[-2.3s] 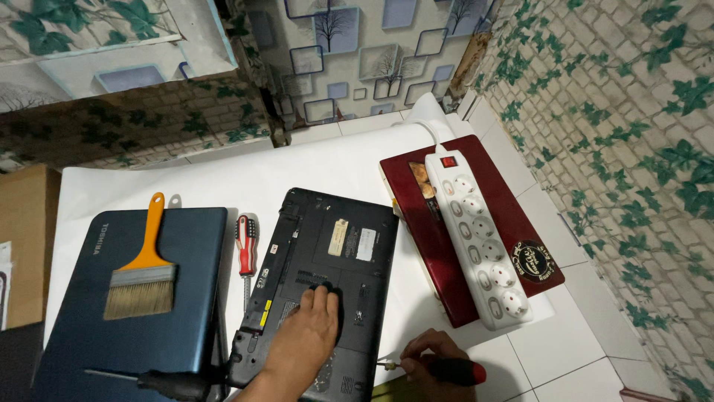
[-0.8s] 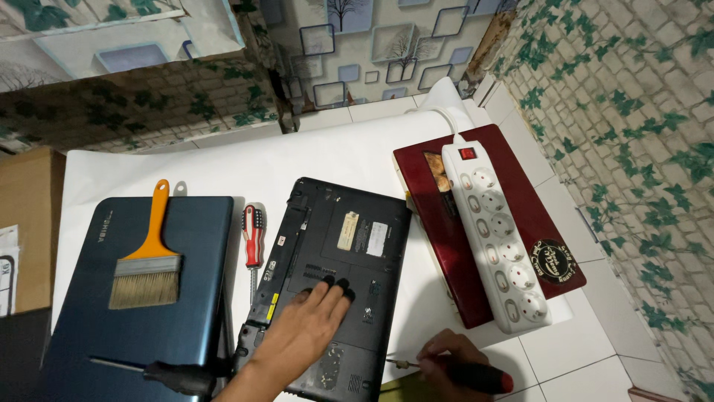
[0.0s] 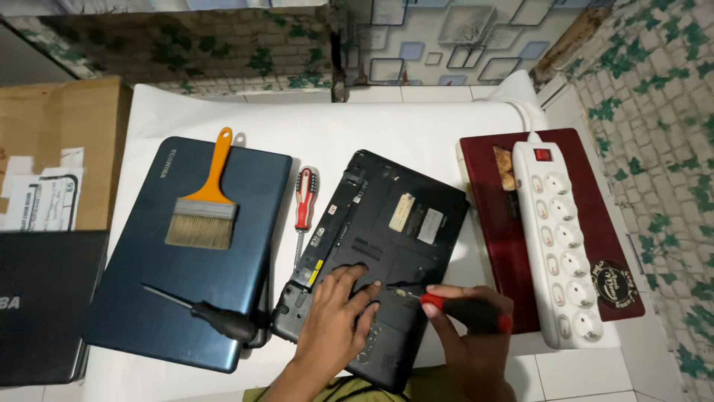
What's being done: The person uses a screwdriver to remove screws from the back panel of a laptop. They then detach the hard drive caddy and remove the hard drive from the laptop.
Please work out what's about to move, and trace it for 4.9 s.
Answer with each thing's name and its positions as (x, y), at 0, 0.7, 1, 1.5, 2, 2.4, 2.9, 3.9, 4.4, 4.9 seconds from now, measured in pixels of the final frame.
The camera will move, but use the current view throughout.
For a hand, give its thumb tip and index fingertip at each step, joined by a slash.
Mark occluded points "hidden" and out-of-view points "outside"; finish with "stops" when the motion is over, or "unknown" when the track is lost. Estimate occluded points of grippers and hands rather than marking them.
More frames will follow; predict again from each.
red and black screwdriver with brass collar: (455, 306) (429, 290) (413, 281) (397, 287) (391, 286) (391, 287) (398, 285) (483, 344) (485, 351) (492, 344)
left hand: (376, 305)/(378, 285) (374, 306)/(378, 285) (374, 306)/(376, 286) (375, 305)/(377, 287) (375, 306)/(376, 286) (375, 306)/(376, 285) (376, 306)/(378, 283) (372, 290)/(384, 290) (388, 295)/(379, 281) (380, 291)/(377, 288)
right hand: (428, 307)/(458, 291) (406, 297)/(443, 271) (414, 281)/(426, 264) (415, 292)/(382, 247) (387, 304)/(414, 278) (431, 290)/(393, 285) (413, 303)/(406, 276) (518, 361)/(509, 338) (524, 366)/(514, 347) (517, 357)/(531, 343)

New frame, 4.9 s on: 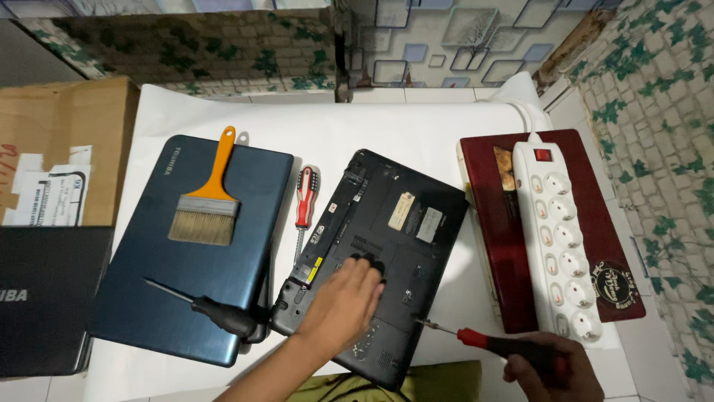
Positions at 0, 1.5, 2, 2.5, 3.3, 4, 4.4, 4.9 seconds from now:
red and black screwdriver with brass collar: (489, 343) (404, 281) (400, 282) (400, 280) (385, 278) (396, 278) (451, 271) (468, 313)
left hand: (377, 289)/(374, 286) (378, 333)/(372, 292) (379, 333)/(372, 291) (380, 335)/(372, 292) (379, 334)/(373, 292) (378, 335)/(372, 294) (377, 336)/(366, 296) (395, 345)/(369, 295)
right hand: (513, 356)/(527, 342) (390, 297)/(411, 264) (404, 285)/(420, 276) (419, 293)/(403, 235) (403, 278)/(378, 268) (411, 288)/(399, 267) (467, 286)/(466, 268) (502, 343)/(507, 334)

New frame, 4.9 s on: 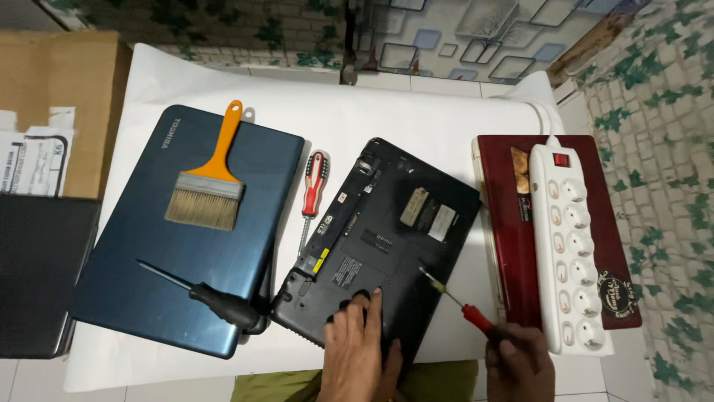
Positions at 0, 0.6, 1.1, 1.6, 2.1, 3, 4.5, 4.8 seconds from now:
red and black screwdriver with brass collar: (471, 313) (430, 319) (425, 315) (416, 308) (421, 301) (420, 297) (466, 293) (466, 293)
black plastic hard drive cover: (408, 275) (408, 275) (408, 275) (408, 275) (408, 275) (408, 275) (377, 357) (388, 363)
left hand: (400, 343)/(376, 291) (402, 327)/(377, 287) (385, 302)/(384, 295) (391, 282)/(370, 293) (392, 279)/(370, 289) (402, 280)/(379, 286) (352, 348)/(374, 333) (373, 361)/(370, 386)
right hand: (504, 345)/(509, 336) (448, 347)/(453, 338) (439, 343)/(450, 337) (432, 335)/(439, 329) (433, 331)/(436, 306) (429, 326)/(435, 300) (448, 369)/(450, 330) (393, 396)/(394, 367)

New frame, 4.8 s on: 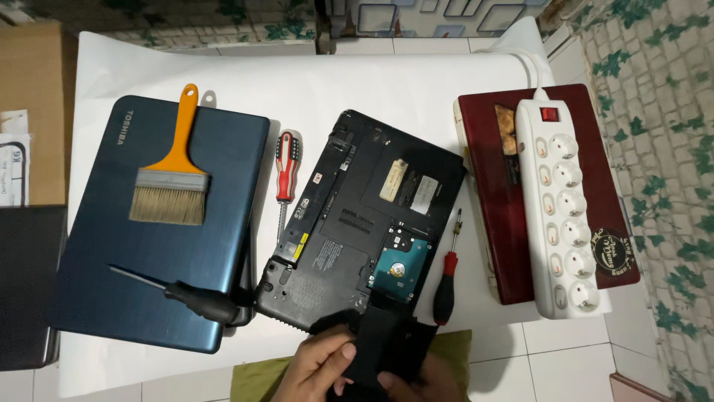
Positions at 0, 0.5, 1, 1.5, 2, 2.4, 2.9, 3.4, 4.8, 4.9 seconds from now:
black plastic hard drive cover: (379, 341) (379, 362) (373, 372) (405, 333) (392, 349) (384, 353) (392, 323) (404, 326) (394, 281) (395, 280)
left hand: (354, 344)/(354, 368) (365, 375)/(367, 367) (356, 367)/(360, 364) (358, 341)/(354, 334) (348, 341)/(349, 336) (343, 354)/(344, 350) (353, 339)/(355, 333) (369, 360)/(372, 357) outside outside
right hand: (382, 374)/(383, 345) (392, 382)/(386, 375) (394, 380)/(389, 376) (392, 356)/(414, 316) (376, 375)/(398, 326) (374, 375)/(395, 348) (395, 354)/(446, 324) (378, 352)/(379, 358) (367, 307)/(371, 305) (366, 307)/(372, 307)

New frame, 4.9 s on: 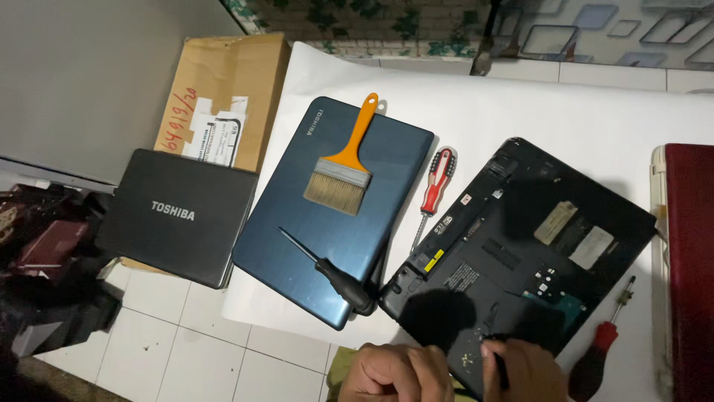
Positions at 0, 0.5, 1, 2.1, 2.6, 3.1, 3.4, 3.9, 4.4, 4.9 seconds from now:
black plastic hard drive cover: (524, 329) (524, 330) (520, 328) (512, 353) (513, 371) (520, 365) (516, 358) (527, 340) (516, 351) (518, 350)
left hand: (404, 399)/outside (413, 341)/(410, 370) (457, 364)/(457, 319) outside/(489, 364) (470, 385)/(457, 337) (471, 364)/(455, 336) (468, 363)/(457, 336) (485, 380)/(471, 357) (487, 384)/(486, 385) (481, 386)/(498, 397)
right hand: (487, 345)/(490, 347) (487, 351)/(491, 352) (482, 351)/(493, 353) (490, 381)/(518, 353) (491, 401)/(563, 369) (503, 387)/(572, 361) (500, 385)/(560, 355) (501, 376)/(498, 364) (506, 376)/(510, 373) (481, 390)/(492, 382)

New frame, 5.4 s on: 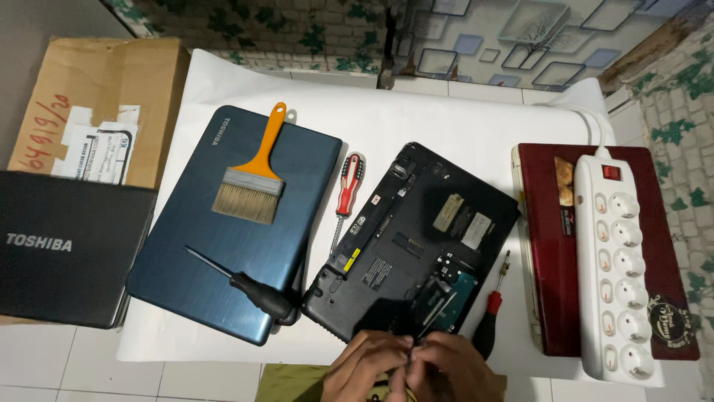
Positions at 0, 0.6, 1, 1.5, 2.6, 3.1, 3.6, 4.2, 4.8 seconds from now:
black plastic hard drive cover: (427, 316) (426, 301) (417, 323) (404, 351) (569, 232) (544, 209) stops
left hand: (408, 347)/(410, 354) (407, 329)/(407, 317) (392, 322)/(377, 304) (374, 331)/(362, 317) (389, 322)/(393, 317) (391, 323)/(396, 319) (402, 305)/(391, 258) (435, 272)/(397, 215) (435, 309)/(399, 238)
right hand: (416, 352)/(412, 358) (420, 324)/(417, 320) (421, 320)/(428, 321) (411, 359)/(420, 338) (596, 280)/(585, 276) (539, 249)/(531, 234) (467, 333)/(501, 303) (487, 354)/(504, 320) (467, 317)/(500, 297)

